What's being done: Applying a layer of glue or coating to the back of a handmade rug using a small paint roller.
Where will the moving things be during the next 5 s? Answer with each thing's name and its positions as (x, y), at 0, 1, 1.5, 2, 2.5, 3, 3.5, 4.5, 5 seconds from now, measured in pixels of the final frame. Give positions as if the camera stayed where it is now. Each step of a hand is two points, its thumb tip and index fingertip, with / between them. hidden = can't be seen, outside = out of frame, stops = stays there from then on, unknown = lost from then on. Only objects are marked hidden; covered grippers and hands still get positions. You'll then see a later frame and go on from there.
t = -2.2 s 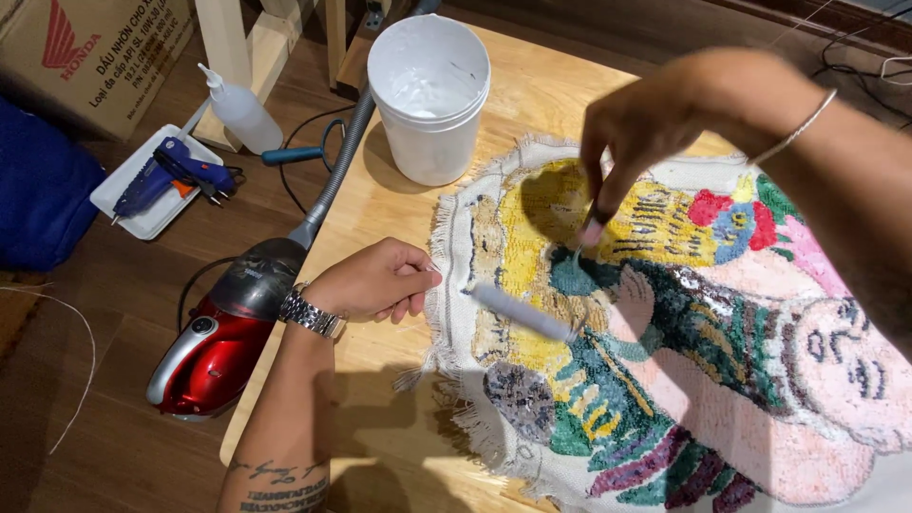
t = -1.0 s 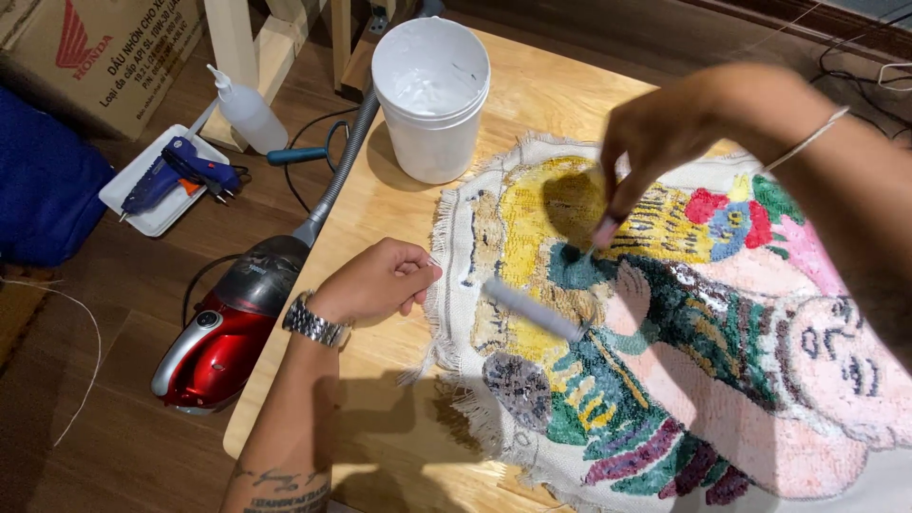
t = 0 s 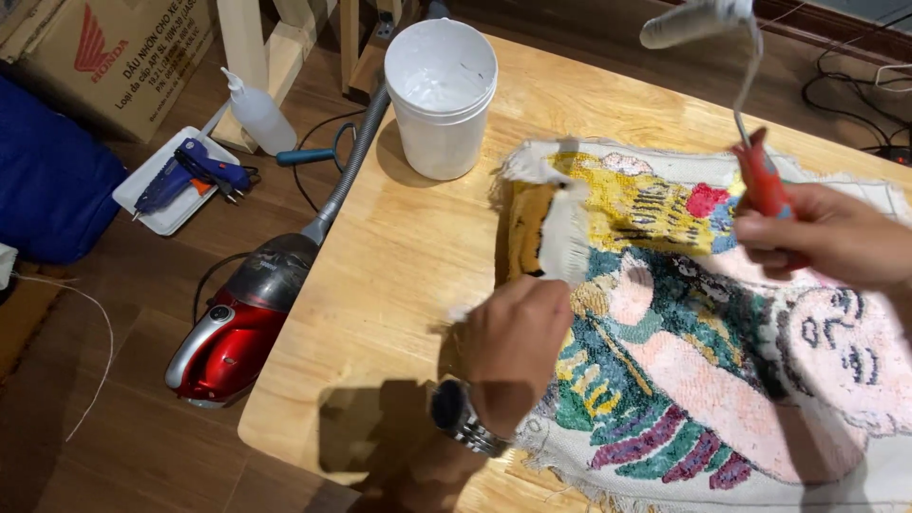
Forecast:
small paint roller with red handle: (750, 150) (669, 151) (685, 256) (592, 262) (572, 260) (611, 278) (575, 270) (614, 274) (582, 241)
colorful tufted rug: (684, 316) (685, 317) (670, 310) (670, 312) (668, 307) stops
left hand: (567, 295)/(562, 299) (534, 314)/(525, 310) (430, 259)/(421, 253) (445, 180)/(440, 191) (443, 190)/(434, 195) (437, 271)/(429, 274) (435, 278)/(419, 280) stops
right hand: (756, 233)/(756, 245) (616, 230)/(633, 238) (728, 273)/(737, 272) (635, 280)/(614, 247) (627, 277)/(596, 253) (664, 295)/(637, 266) (615, 286)/(595, 262) (661, 289)/(664, 308) (617, 248)/(603, 253)

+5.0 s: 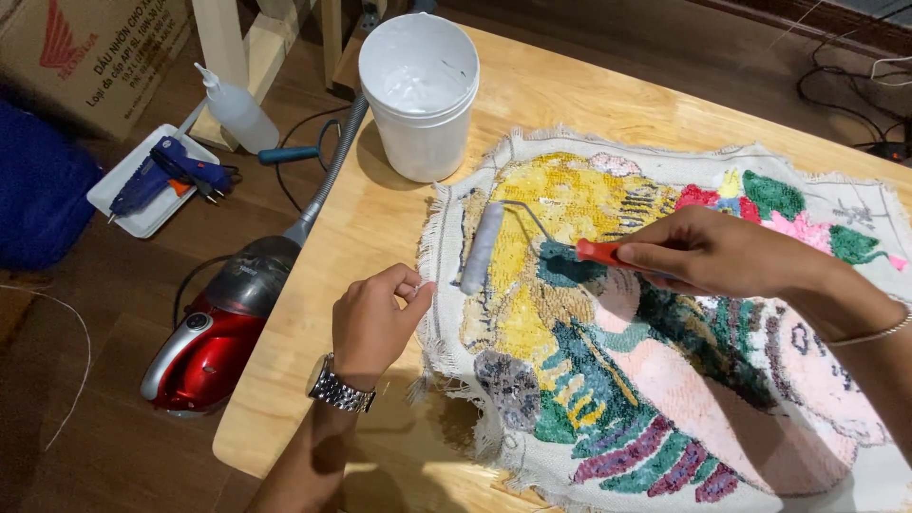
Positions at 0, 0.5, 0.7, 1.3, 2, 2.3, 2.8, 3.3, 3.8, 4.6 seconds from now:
small paint roller with red handle: (583, 251) (579, 255) (572, 256) (590, 262) (593, 262) (573, 260) (597, 267) (644, 266) (743, 281) (619, 312)
left hand: (433, 288)/(417, 292) (434, 286)/(418, 293) (434, 286)/(416, 291) (427, 285)/(417, 286) (427, 283)/(419, 284) (428, 281)/(418, 286) (428, 279)/(417, 284) (425, 280)/(417, 283) (475, 382)/(431, 333) (452, 393)/(428, 360)
right hand: (619, 259)/(604, 263) (612, 264)/(604, 269) (607, 266)/(601, 270) (621, 276)/(622, 289) (625, 275)/(619, 277) (604, 265)/(596, 269) (633, 277)/(616, 280) (680, 270)/(674, 276) (786, 285)/(779, 298) (643, 323)/(625, 310)

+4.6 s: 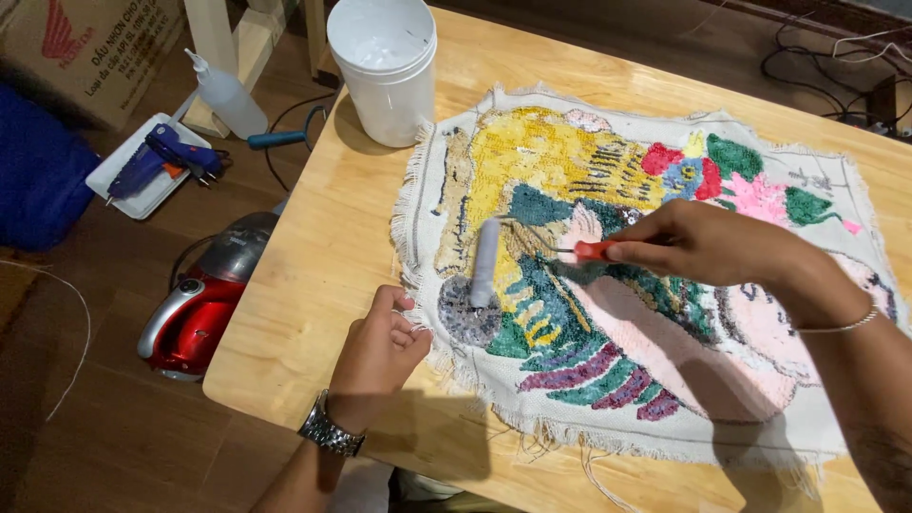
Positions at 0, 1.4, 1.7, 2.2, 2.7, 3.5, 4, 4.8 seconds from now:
small paint roller with red handle: (581, 251) (721, 168) (712, 176) (768, 142) (658, 179) (618, 176) (674, 188) (671, 251)
white plastic glue bucket: (385, 66) (385, 66) (383, 49) (534, 53) (603, 109) (601, 106) (579, 95) (501, 68)
colorful tufted rug: (634, 265) (692, 236) stops
left hand: (431, 333)/(408, 305) (410, 186)/(378, 167) (419, 98)/(346, 23) (522, 135)/outside (565, 185)/(547, 56) (578, 161)/(527, 78) (574, 165)/(495, 69) (520, 136)/(420, 60)
right hand: (601, 257)/(588, 251) (756, 186)/(750, 208) (750, 199)/(740, 221) (798, 206)/(789, 160) (704, 248)/(705, 175) (672, 251)/(664, 194) (720, 276)/(726, 218) (717, 295)/(700, 269)

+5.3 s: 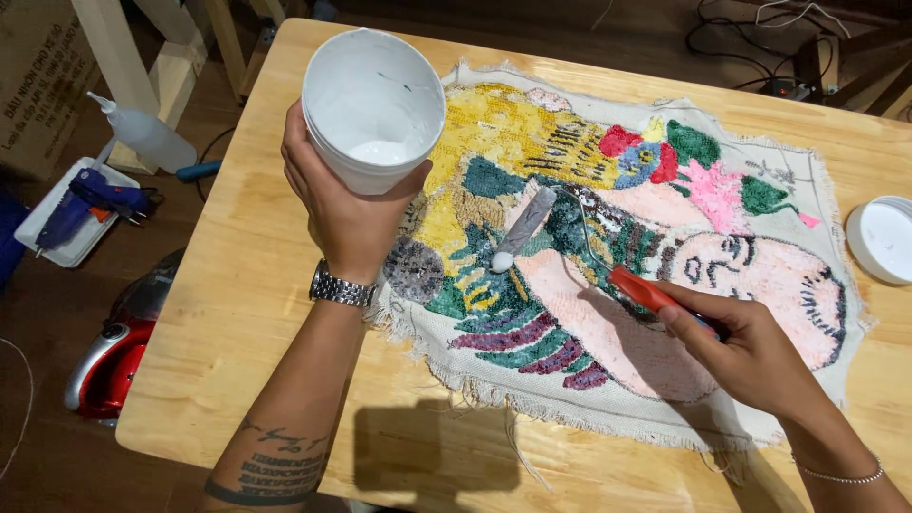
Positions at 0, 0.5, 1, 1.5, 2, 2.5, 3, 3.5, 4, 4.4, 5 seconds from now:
small paint roller with red handle: (618, 276) (634, 303) (613, 306) (610, 299) (590, 297) (584, 286) (541, 269) (516, 263) (544, 265) (505, 255) (509, 258)
white plastic glue bucket: (373, 110) (380, 110) (381, 111) (371, 113) (356, 110) (353, 111) (322, 116) (309, 119) (306, 120) stops
left hand: (429, 164)/(301, 101) (437, 169)/(308, 105) (438, 168)/(314, 110) (433, 171)/(303, 116) (420, 167)/(289, 117) (419, 164)/(286, 118) (397, 169)/(261, 128) (388, 173)/(246, 135) (385, 171)/(248, 134) (381, 174)/(240, 140) (379, 171)/(240, 137)
right hand: (668, 320)/(652, 288) (688, 345)/(669, 319) (675, 345)/(654, 321) (672, 333)/(650, 313) (645, 332)/(622, 310) (640, 320)/(618, 301) (588, 297)/(570, 280) (559, 294)/(539, 278) (598, 296)/(579, 282) (550, 282)/(532, 271) (556, 302)/(543, 261)

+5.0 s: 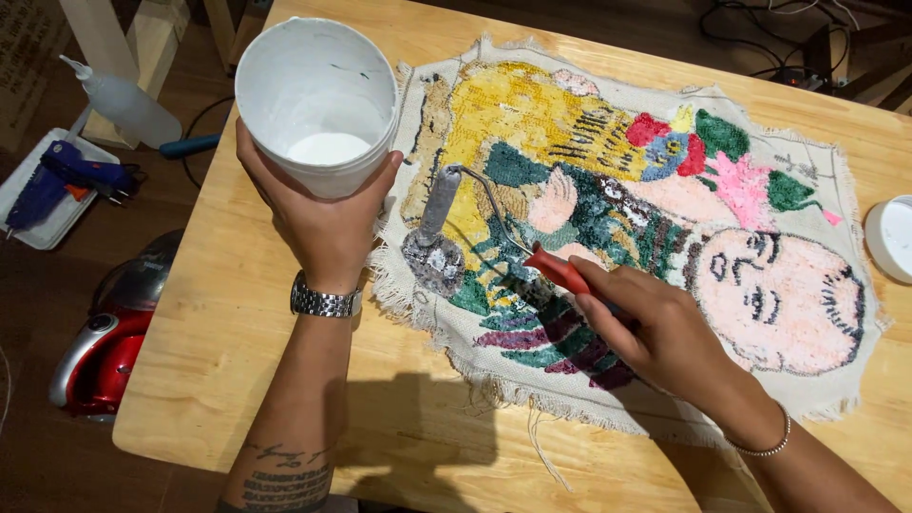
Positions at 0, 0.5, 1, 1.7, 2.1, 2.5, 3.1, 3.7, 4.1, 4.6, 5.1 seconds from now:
small paint roller with red handle: (536, 256) (608, 243) (608, 273) (617, 255) (639, 250) (623, 229) (676, 251) (621, 230) (641, 210) (603, 224) (628, 204)
white plastic glue bucket: (318, 105) (316, 105) (317, 105) (265, 110) (267, 114) (272, 114) (292, 115) stops
left hand: (398, 160)/(249, 119) (399, 160)/(250, 118) (400, 162)/(250, 117) (341, 151)/(204, 128) (343, 154)/(211, 131) (347, 156)/(217, 122) (490, 365)/(474, 358) (503, 377)/(491, 360) (507, 377)/(491, 370) stops
right hand: (584, 305)/(572, 261) (651, 296)/(649, 252) (657, 326)/(642, 279) (661, 298)/(643, 263) (688, 285)/(673, 260) (671, 260)/(659, 239) (730, 271)/(710, 249) (668, 235)/(639, 215) (676, 213)/(636, 198) (643, 220)/(615, 203) (656, 212)/(636, 195)

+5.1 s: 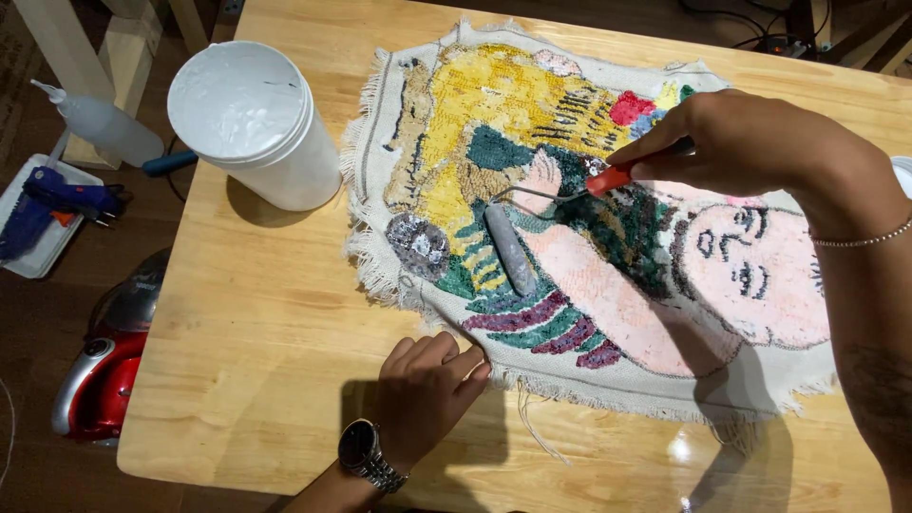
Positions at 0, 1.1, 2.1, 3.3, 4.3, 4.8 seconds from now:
small paint roller with red handle: (594, 185) (603, 193) (553, 200) (546, 194) (531, 178) (557, 182)
colorful tufted rug: (610, 219) (608, 212) (598, 207) stops
left hand: (486, 371)/(475, 364) (424, 301)/(404, 285) (407, 284)/(382, 299) (413, 284)/(363, 249) (414, 289)/(369, 239) (396, 275)/(354, 249)
right hand: (622, 191)/(602, 176) (634, 201)/(617, 180) (587, 220)/(562, 197) (576, 214)/(557, 185) (571, 217)/(550, 176) (604, 223)/(578, 186)

